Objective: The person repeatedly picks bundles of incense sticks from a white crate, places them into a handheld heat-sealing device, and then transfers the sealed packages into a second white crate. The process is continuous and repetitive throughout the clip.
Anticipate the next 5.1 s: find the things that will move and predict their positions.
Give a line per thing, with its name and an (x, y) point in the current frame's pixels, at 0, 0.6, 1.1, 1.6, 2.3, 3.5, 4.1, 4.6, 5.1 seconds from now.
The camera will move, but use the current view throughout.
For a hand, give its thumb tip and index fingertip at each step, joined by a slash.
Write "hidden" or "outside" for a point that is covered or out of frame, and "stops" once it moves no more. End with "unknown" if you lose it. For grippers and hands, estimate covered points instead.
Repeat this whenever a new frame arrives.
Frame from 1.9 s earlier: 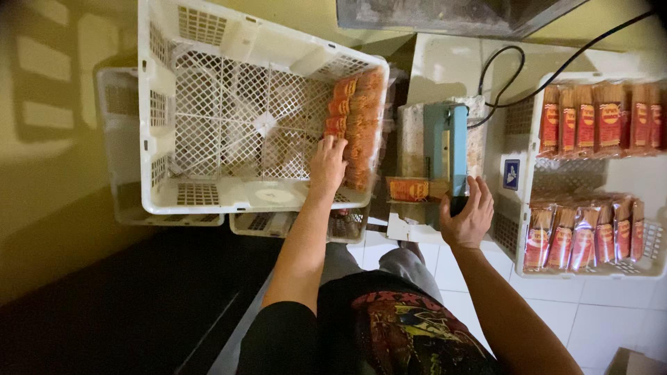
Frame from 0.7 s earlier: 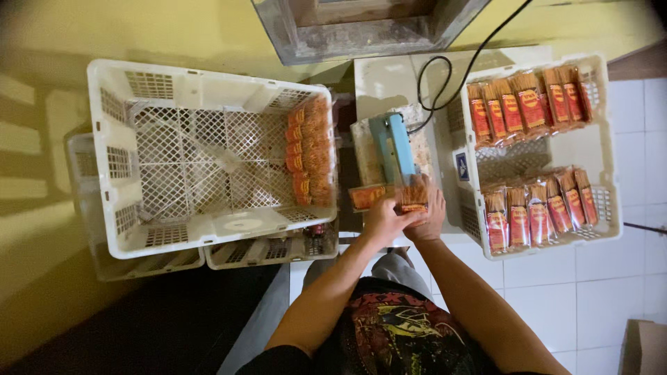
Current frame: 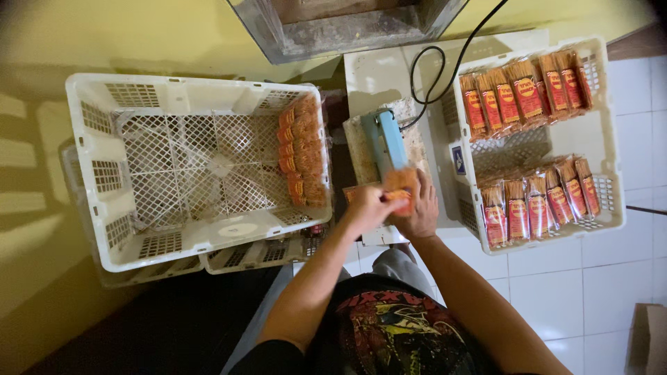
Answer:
red-labelled stick packet: (360, 195) (367, 203) (366, 205) (365, 209) (577, 186) (556, 198) stops
red-labelled stick packet: (401, 191) (382, 183) (383, 184) (370, 184) (420, 236) (402, 263) (407, 278) (411, 273) (392, 216)
blue heat sealer: (387, 151) (392, 151) (390, 154) (390, 151) (399, 163) stops
left hand: (405, 202)/(393, 204) (384, 197)/(374, 190) (387, 196)/(376, 192) (371, 193)/(363, 191) (420, 238)/(414, 233) (409, 257)/(404, 243) (416, 274)/(409, 267) (424, 273)/(414, 265) (384, 227)/(371, 215)
right hand: (392, 206)/(419, 172) (398, 197)/(414, 170) (397, 199)/(410, 174) (398, 197)/(423, 172) (562, 182)/(576, 173) (416, 239)/(409, 217) (427, 224)/(430, 243) (454, 216)/(460, 232) (437, 189)/(439, 191)

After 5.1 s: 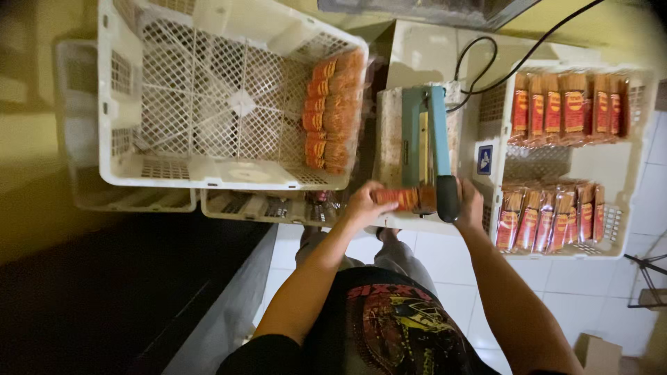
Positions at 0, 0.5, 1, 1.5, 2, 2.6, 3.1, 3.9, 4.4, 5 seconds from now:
red-labelled stick packet: (404, 198) (396, 168) (398, 168) (395, 169) (395, 164) (395, 164) (395, 164) (385, 180) (383, 181) (436, 191)
red-labelled stick packet: hidden hidden hidden hidden (333, 106) (363, 130) (426, 178) (401, 164) (403, 158) (390, 180)
blue heat sealer: (430, 151) (430, 151) (431, 144) (427, 139) (428, 137) (425, 139) (420, 135) (426, 136) (427, 135) (441, 143)
left hand: (394, 207)/(380, 193) (397, 172)/(369, 152) (398, 173)/(370, 152) (396, 180)/(371, 146) (327, 124)/(324, 96) (370, 132)/(369, 125) (437, 192)/(428, 182) (400, 179)/(387, 172) (406, 175)/(392, 168) (398, 190)/(384, 192)
right hand: (455, 181)/(455, 184) (448, 164)/(450, 148) (417, 181)/(460, 151) (421, 177)/(452, 150) (426, 173)/(448, 150) (424, 174)/(446, 152) (414, 181)/(446, 155) (423, 179)/(451, 155) (426, 176)/(451, 156) (444, 196)/(468, 177)

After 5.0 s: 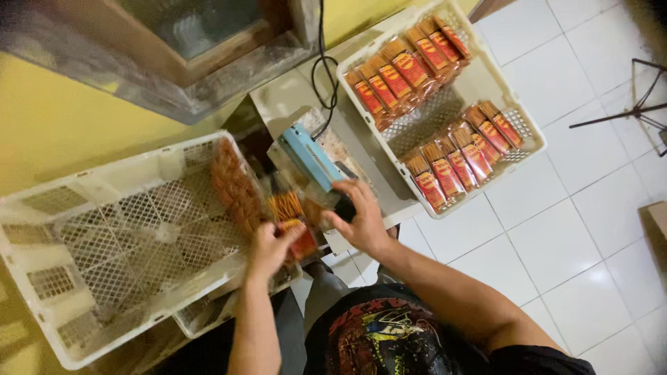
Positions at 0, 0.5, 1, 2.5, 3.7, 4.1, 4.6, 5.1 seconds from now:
red-labelled stick packet: (313, 217) (490, 132) (484, 146) stops
red-labelled stick packet: (293, 224) (325, 240) (333, 238) (342, 266) (334, 201) (323, 205) (316, 208) (312, 210)
left hand: (301, 228)/(298, 234) (335, 243)/(332, 239) (340, 239)/(333, 240) (342, 275)/(340, 259) (324, 210)/(297, 204) (322, 207)/(293, 200) (320, 211)/(285, 201) (242, 197)/(226, 178)
right hand: (328, 214)/(337, 187) (490, 117)/(494, 111) (454, 143)/(484, 125) (339, 221)/(351, 234) (373, 178)/(365, 167) (338, 189)/(352, 164) (331, 204)/(336, 173) (332, 201)/(334, 175)

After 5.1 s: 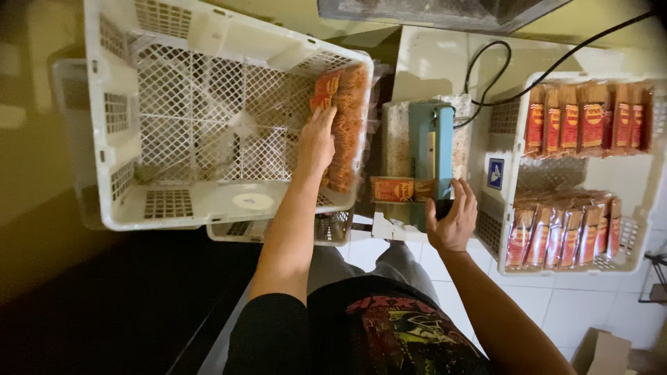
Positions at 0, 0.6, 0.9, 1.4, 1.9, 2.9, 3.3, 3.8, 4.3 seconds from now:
red-labelled stick packet: (400, 190) (400, 190) (400, 190) (400, 190) (386, 205) (385, 217) (485, 245) (595, 234) (595, 242)
red-labelled stick packet: (342, 115) (350, 155) (440, 214) (395, 177) (407, 186) (403, 185) (468, 259) (432, 249) (471, 271)
blue heat sealer: (435, 158) (432, 162) (426, 159) (432, 164) (433, 165) (436, 177) (436, 172) stops
left hand: (332, 134)/(332, 106) (363, 155)/(352, 137) (449, 228)/(441, 213) (406, 180)/(399, 177) (404, 200)/(389, 190) (399, 205)/(391, 202) (476, 271)/(472, 249) (442, 256)/(435, 241) (472, 271)/(467, 255)
right hand: (431, 200)/(455, 180) (428, 202)/(454, 182) (421, 209)/(448, 184) (424, 207)/(458, 185) (430, 210)/(457, 188) (453, 214)/(481, 199) (481, 249)/(478, 237) (598, 226)/(607, 227) (545, 229)/(540, 214)

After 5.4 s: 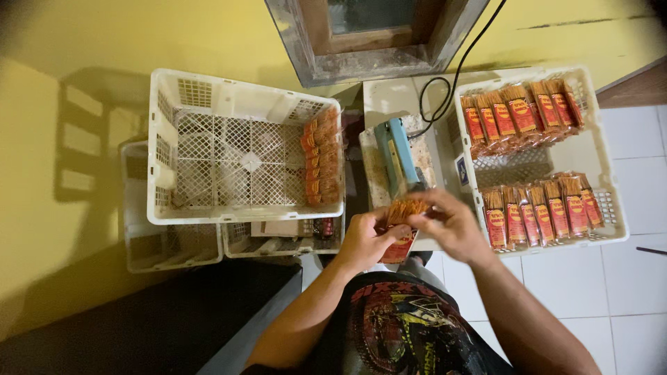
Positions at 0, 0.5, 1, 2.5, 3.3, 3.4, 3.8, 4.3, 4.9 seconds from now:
red-labelled stick packet: (401, 227) (418, 239) (432, 247) (390, 199) (387, 193) (387, 194) (377, 190) stops
red-labelled stick packet: hidden hidden hidden hidden hidden hidden hidden (325, 144) (417, 195)
left hand: (409, 229)/(408, 221) (421, 246)/(421, 239) (430, 256)/(424, 248) (389, 200)/(364, 186) (390, 197)/(364, 183) (392, 198)/(364, 183) (356, 194)/(349, 183) (320, 152)/(316, 141) (423, 203)/(415, 191)
right hand: (415, 219)/(409, 201) (439, 194)/(436, 203) (444, 195)/(450, 219) (434, 196)/(432, 177) (403, 201)/(429, 168) (406, 202)/(428, 171) (408, 198)/(424, 171) (410, 197)/(422, 172) (406, 207)/(422, 179)

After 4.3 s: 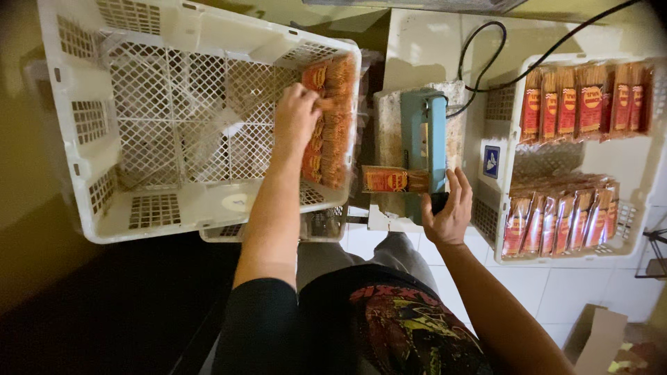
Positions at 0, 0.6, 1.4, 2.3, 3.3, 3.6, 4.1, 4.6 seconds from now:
red-labelled stick packet: (393, 179) (393, 179) (393, 179) (383, 200) (386, 213) (475, 234) (597, 205) (615, 227)
red-labelled stick packet: (327, 102) (441, 205) (442, 204) (403, 179) (393, 184) (455, 247) (434, 250) (450, 253)
left hand: (319, 112)/(316, 97) (449, 218)/(439, 197) (450, 215)/(442, 199) (404, 192)/(390, 181) (392, 195)/(394, 189) (470, 253)/(457, 237) (443, 253)/(433, 245) (459, 258)/(438, 256)
right hand: (426, 196)/(450, 171) (418, 204)/(445, 175) (418, 207)/(446, 179) (425, 205)/(454, 179) (446, 215)/(481, 195) (466, 236)/(459, 233) (589, 203)/(606, 196) (524, 229)/(524, 212)

